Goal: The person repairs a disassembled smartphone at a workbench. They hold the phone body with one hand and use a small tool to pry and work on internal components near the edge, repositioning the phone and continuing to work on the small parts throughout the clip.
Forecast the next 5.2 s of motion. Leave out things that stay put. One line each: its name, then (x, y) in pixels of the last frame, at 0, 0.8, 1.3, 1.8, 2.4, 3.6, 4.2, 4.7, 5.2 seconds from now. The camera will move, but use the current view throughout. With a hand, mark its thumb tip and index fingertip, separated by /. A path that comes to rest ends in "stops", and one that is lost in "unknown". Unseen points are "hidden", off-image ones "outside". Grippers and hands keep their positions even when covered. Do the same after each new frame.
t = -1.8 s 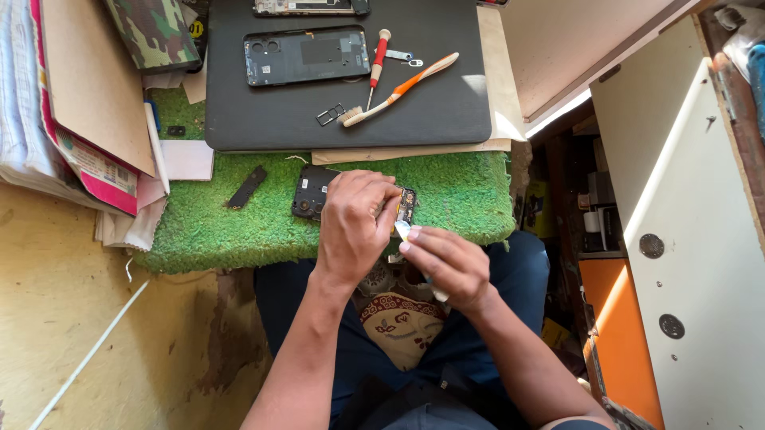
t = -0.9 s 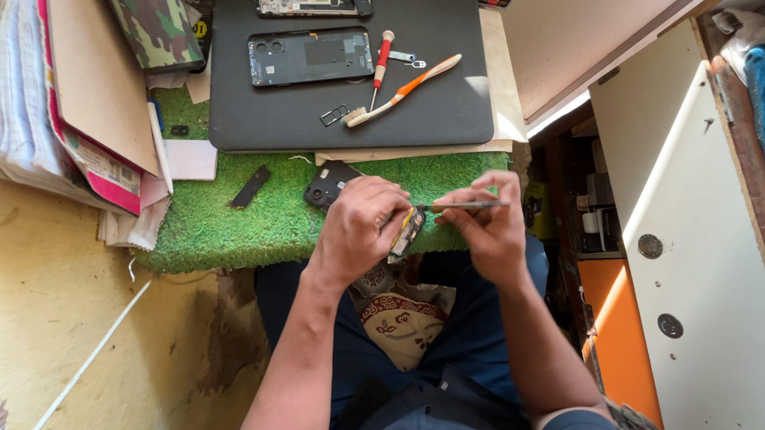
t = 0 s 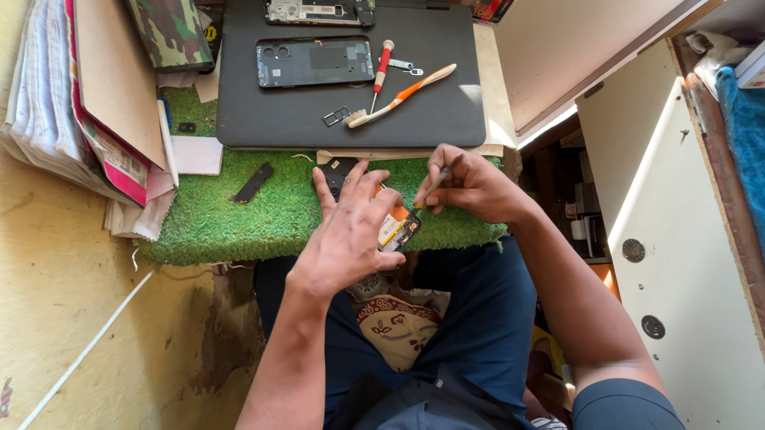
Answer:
flat metal pry tool with blue and yellow label: (435, 184) (423, 180) (427, 184) (422, 188) (452, 206) (434, 191) (431, 189) (461, 220) (419, 277)
left hand: (400, 264)/(395, 205) (390, 269)/(392, 201) (388, 270)/(395, 200) (388, 271)/(392, 205) (395, 240)/(392, 203) (395, 239)/(393, 202) (395, 241)/(394, 203) (406, 250)/(397, 201) (392, 230)/(397, 200)
right hand: (429, 196)/(438, 182) (423, 196)/(427, 158) (426, 198)/(435, 170) (419, 201)/(418, 158) (433, 220)/(461, 190) (419, 200)/(429, 160) (420, 188)/(429, 151) (463, 224)/(487, 200) (420, 281)/(433, 282)

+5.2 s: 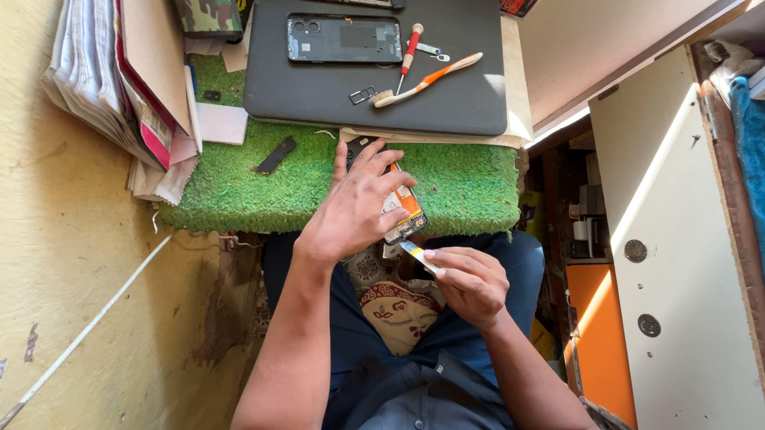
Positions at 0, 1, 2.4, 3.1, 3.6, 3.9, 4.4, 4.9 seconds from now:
flat metal pry tool with blue and yellow label: (428, 262) (445, 192) (417, 186) (436, 187) (420, 191) (443, 169) (429, 172) (429, 172)
left hand: (403, 214)/(410, 186) (402, 221)/(401, 189) (396, 246)/(403, 185) (413, 216)/(403, 187) (410, 207)/(404, 186) (410, 249)/(405, 187) stops
right hand: (428, 266)/(442, 266) (440, 193)/(453, 164) (416, 192)/(416, 147) (442, 198)/(458, 141) (436, 199)/(439, 154) (462, 166)/(452, 150) (429, 47)/(433, 34) (423, 42)/(435, 37)

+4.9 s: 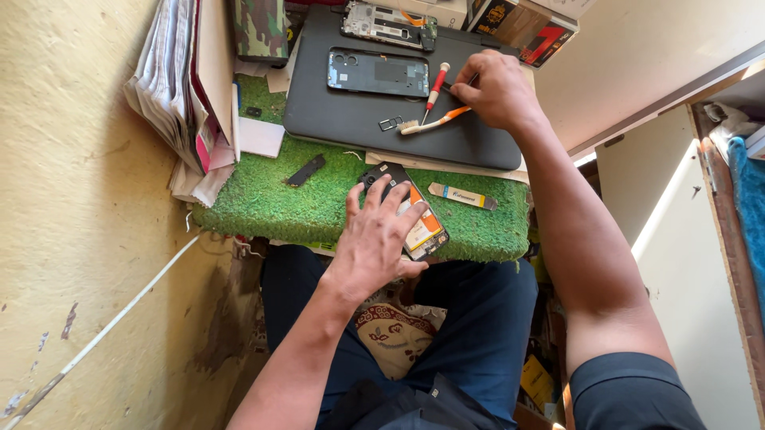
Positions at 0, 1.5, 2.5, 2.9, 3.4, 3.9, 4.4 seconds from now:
small metal blade with blue end: (448, 86) (442, 212) (441, 218) (444, 219) (442, 225) (447, 227) (442, 244)
left hand: (421, 271)/(422, 204) (434, 232)/(416, 196) stops
right hand: (446, 80)/(457, 77) (444, 205)/(439, 207) (444, 212)/(443, 214) (447, 213)/(447, 213) (442, 227)/(448, 218) (458, 231)/(450, 223) (454, 246)/(451, 242)

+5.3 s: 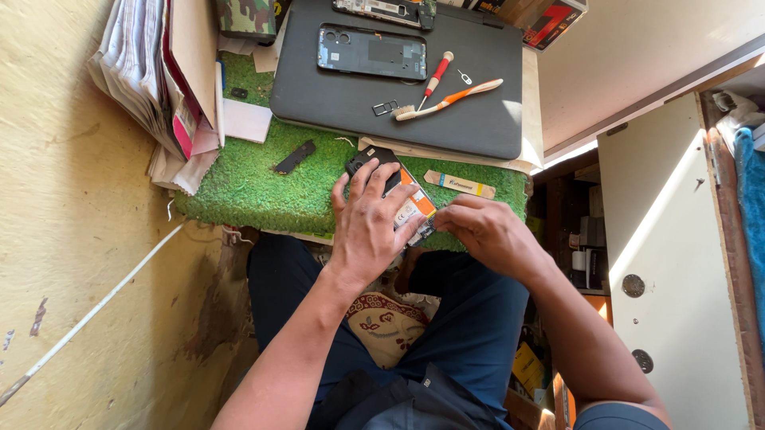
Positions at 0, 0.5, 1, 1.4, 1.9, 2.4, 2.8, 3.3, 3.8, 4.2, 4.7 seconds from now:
small metal blade with blue end: (435, 223) (439, 229) (444, 222) (442, 219) (451, 213) (444, 207) (441, 195) (458, 204) (465, 204) (453, 196) (440, 207)
left hand: (424, 217)/(415, 188) (422, 219)/(413, 188) (424, 220)/(414, 189) (423, 220)/(414, 188) (423, 219)/(414, 188) (424, 218)/(416, 188) (423, 217)/(414, 187) (435, 232)/(429, 219) (423, 216)/(414, 214) (420, 212)/(409, 195) (420, 211)/(410, 195)
right hand: (446, 227)/(439, 221) (451, 233)/(445, 227) (453, 223)/(449, 219) (451, 225)/(448, 218) (455, 213)/(452, 208) (455, 204)/(445, 201) (444, 195)/(445, 192) (462, 207)/(461, 199) (457, 203)/(450, 200) (447, 201)/(440, 198) (446, 206)/(444, 203)

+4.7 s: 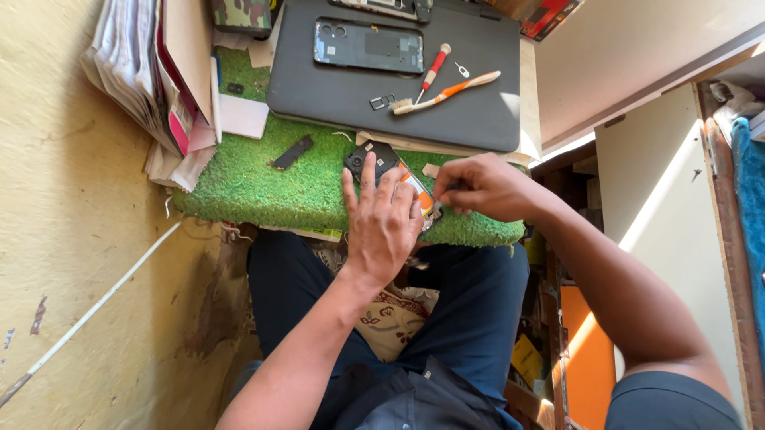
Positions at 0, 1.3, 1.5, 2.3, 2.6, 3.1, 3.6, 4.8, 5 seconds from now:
small metal blade with blue end: (439, 201) (453, 186) stops
left hand: (418, 205)/(409, 189) (424, 180)/(390, 171) (427, 191)/(389, 169) (412, 210)/(379, 171) (415, 220)/(382, 175) (392, 217)/(382, 195) (410, 231)/(377, 199) (428, 191)/(424, 173) (421, 188)/(419, 176)
right hand: (445, 200)/(442, 197) (376, 276)/(383, 261) (369, 281)/(374, 267) (333, 278)/(337, 269) (332, 264)/(336, 257) (325, 262)/(327, 257) (330, 262)/(332, 256) (442, 172)/(438, 167) (440, 178)/(434, 171)

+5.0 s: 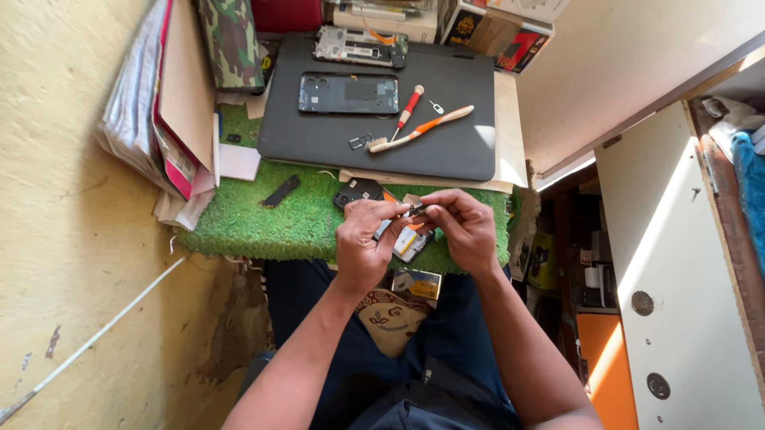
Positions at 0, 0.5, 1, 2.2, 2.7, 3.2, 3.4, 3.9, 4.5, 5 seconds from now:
SIM ejector pin: (436, 107) (436, 107) (436, 107) (437, 104) (457, 100) (477, 95) (478, 98) (494, 119) (423, 218) (420, 222)
small dark circuit board: (415, 211) (414, 224) (414, 230) (412, 217) (414, 217) (416, 216) (416, 215) (413, 214) (418, 216) (418, 220)
right hand: (432, 206)/(426, 200) (430, 228)/(429, 221) (421, 236)/(422, 228) (438, 109)/(449, 108) (440, 113)/(446, 110) (471, 96)/(481, 89) (469, 91)/(500, 83) (496, 96)/(500, 91) (436, 223)/(445, 215) (420, 233)/(425, 227)

